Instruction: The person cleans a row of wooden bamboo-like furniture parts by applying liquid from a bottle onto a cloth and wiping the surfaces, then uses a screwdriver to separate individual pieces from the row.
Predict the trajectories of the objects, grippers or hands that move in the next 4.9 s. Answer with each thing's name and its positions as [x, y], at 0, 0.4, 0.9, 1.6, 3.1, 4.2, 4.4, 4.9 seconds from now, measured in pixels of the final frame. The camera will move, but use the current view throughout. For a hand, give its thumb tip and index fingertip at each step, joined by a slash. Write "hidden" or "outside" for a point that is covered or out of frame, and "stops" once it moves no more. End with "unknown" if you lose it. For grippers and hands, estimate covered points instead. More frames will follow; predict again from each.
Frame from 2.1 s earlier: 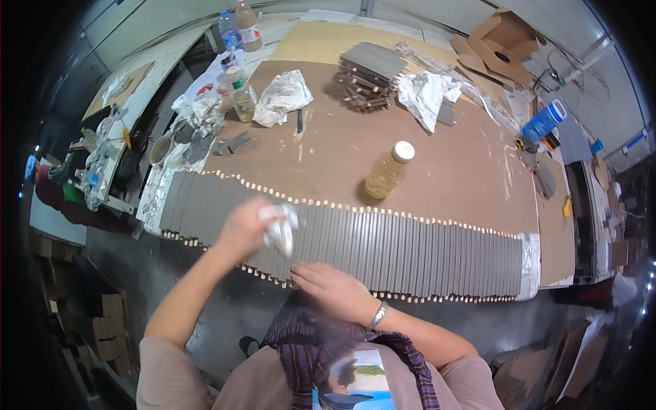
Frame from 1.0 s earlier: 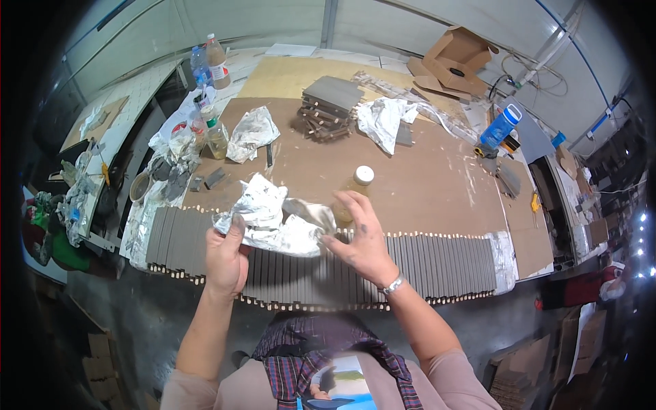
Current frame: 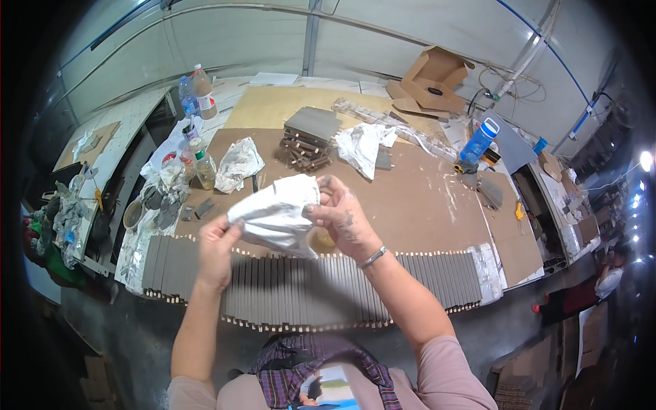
stained white wiping cloth: [277, 215] [266, 221] [269, 250] [253, 269] [285, 272] [275, 284] [278, 289] [293, 296]
white-capped bottle of yellow liquid: [324, 234] [324, 234] [324, 234] [324, 234] [336, 215] [335, 222] stops
left hand: [243, 225]/[250, 216] [215, 215]/[222, 207] [248, 254]/[254, 252] [242, 250]/[248, 246] [274, 239]/[287, 234] [324, 297]/[336, 290] [325, 293]/[335, 289] [343, 295]/[346, 293]
right hand: [304, 210]/[309, 186] [325, 193]/[334, 171] [296, 241]/[284, 233] [352, 226]/[360, 206] [318, 235]/[318, 214] [325, 241]/[335, 203] [347, 248]/[354, 222] [366, 262]/[372, 259]

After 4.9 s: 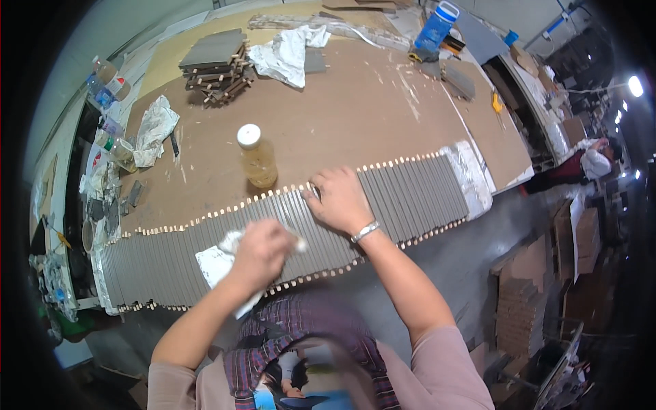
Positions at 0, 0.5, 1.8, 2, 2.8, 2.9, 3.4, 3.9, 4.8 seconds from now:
stained white wiping cloth: [228, 262] [219, 251] [203, 265] [201, 267] [214, 320] [184, 318] [147, 290] [167, 279] [257, 249]
left hand: [286, 242]/[289, 239] [274, 237]/[275, 235] [243, 246]/[253, 237] [243, 248]/[251, 239] [208, 307]/[215, 294] [174, 297]/[178, 287] [174, 272]/[179, 259] [188, 254]/[193, 237] [324, 234]/[335, 224]
right hand: [307, 191]/[316, 185] [304, 192]/[314, 186] [309, 190]/[319, 183] [309, 190]/[319, 184] [311, 191]/[319, 183] [310, 190]/[317, 182] [313, 189]/[319, 182] [312, 189]/[319, 182] [394, 255]/[394, 240]

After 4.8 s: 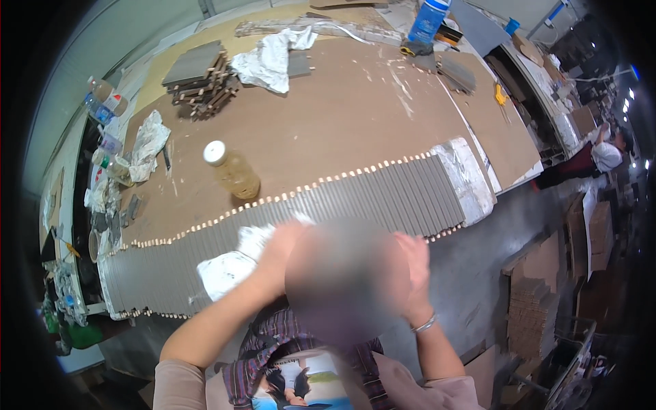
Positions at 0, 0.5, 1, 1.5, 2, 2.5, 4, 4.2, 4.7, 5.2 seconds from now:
stained white wiping cloth: [238, 260] [231, 262] [222, 232] [238, 235] [241, 198] [352, 195] [402, 169] [407, 157] [387, 121] [370, 153]
left hand: [305, 245]/[316, 235] [293, 250]/[307, 237] [286, 220]/[297, 211] [312, 225]/[323, 217] [295, 190]/[304, 182] [401, 201]/[407, 196] [396, 165]/[391, 146] [377, 204]/[374, 196] [386, 174]/[382, 164] [341, 185]/[346, 179]
right hand: [380, 267]/[379, 251] [338, 295]/[324, 272] [331, 291]/[321, 268] [331, 288]/[321, 265] [379, 275]/[379, 252] [437, 236]/[438, 216] [424, 185]/[418, 158] [430, 154]/[421, 132] [411, 137]/[395, 102] [405, 141]/[401, 126]

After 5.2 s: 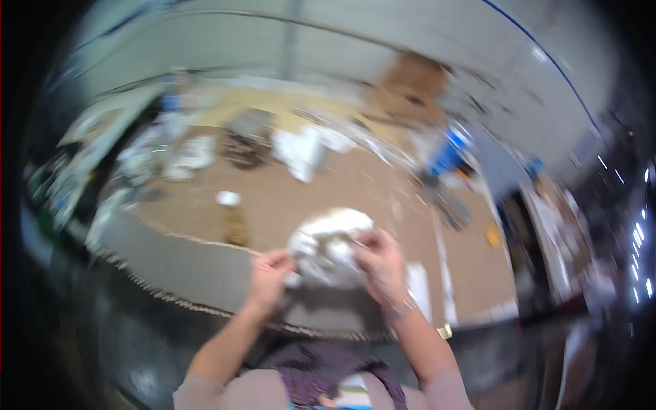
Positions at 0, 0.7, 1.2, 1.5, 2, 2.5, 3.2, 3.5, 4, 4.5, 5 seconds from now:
stained white wiping cloth: [328, 249] [165, 283] [97, 277] [85, 248] hidden hidden hidden [85, 234] [95, 237] [86, 230] [93, 244]
left hand: [300, 262]/[305, 260] [139, 275]/[141, 272] [92, 279]/[95, 277] [83, 253]/[86, 254] [87, 235]/[91, 234] [78, 224]/[82, 227] [85, 233]/[88, 229] [84, 237]/[88, 235] [95, 242]/[97, 242] [81, 238]/[81, 237] [88, 262]/[87, 261]
right hand: [355, 251]/[358, 239] [208, 290]/[208, 280] [106, 269]/[105, 261] [90, 245]/[92, 240] [85, 217]/[87, 214] [97, 220]/[101, 216] [84, 221]/[88, 218] [82, 225]/[87, 222] [85, 223]/[89, 222] [82, 236]/[89, 236] [96, 272]/[102, 271]

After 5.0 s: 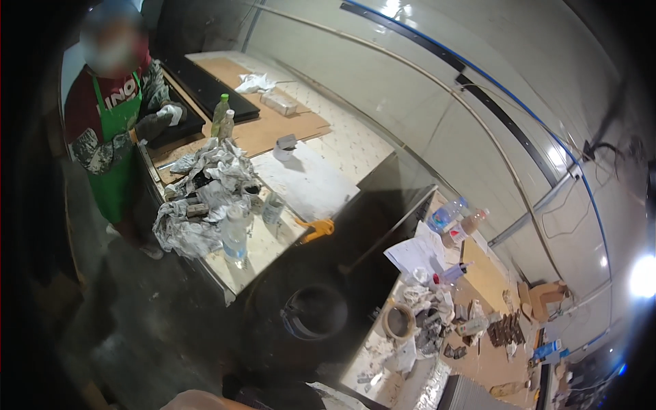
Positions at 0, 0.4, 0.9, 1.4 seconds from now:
stained white wiping cloth: [334, 398] outside outside outside

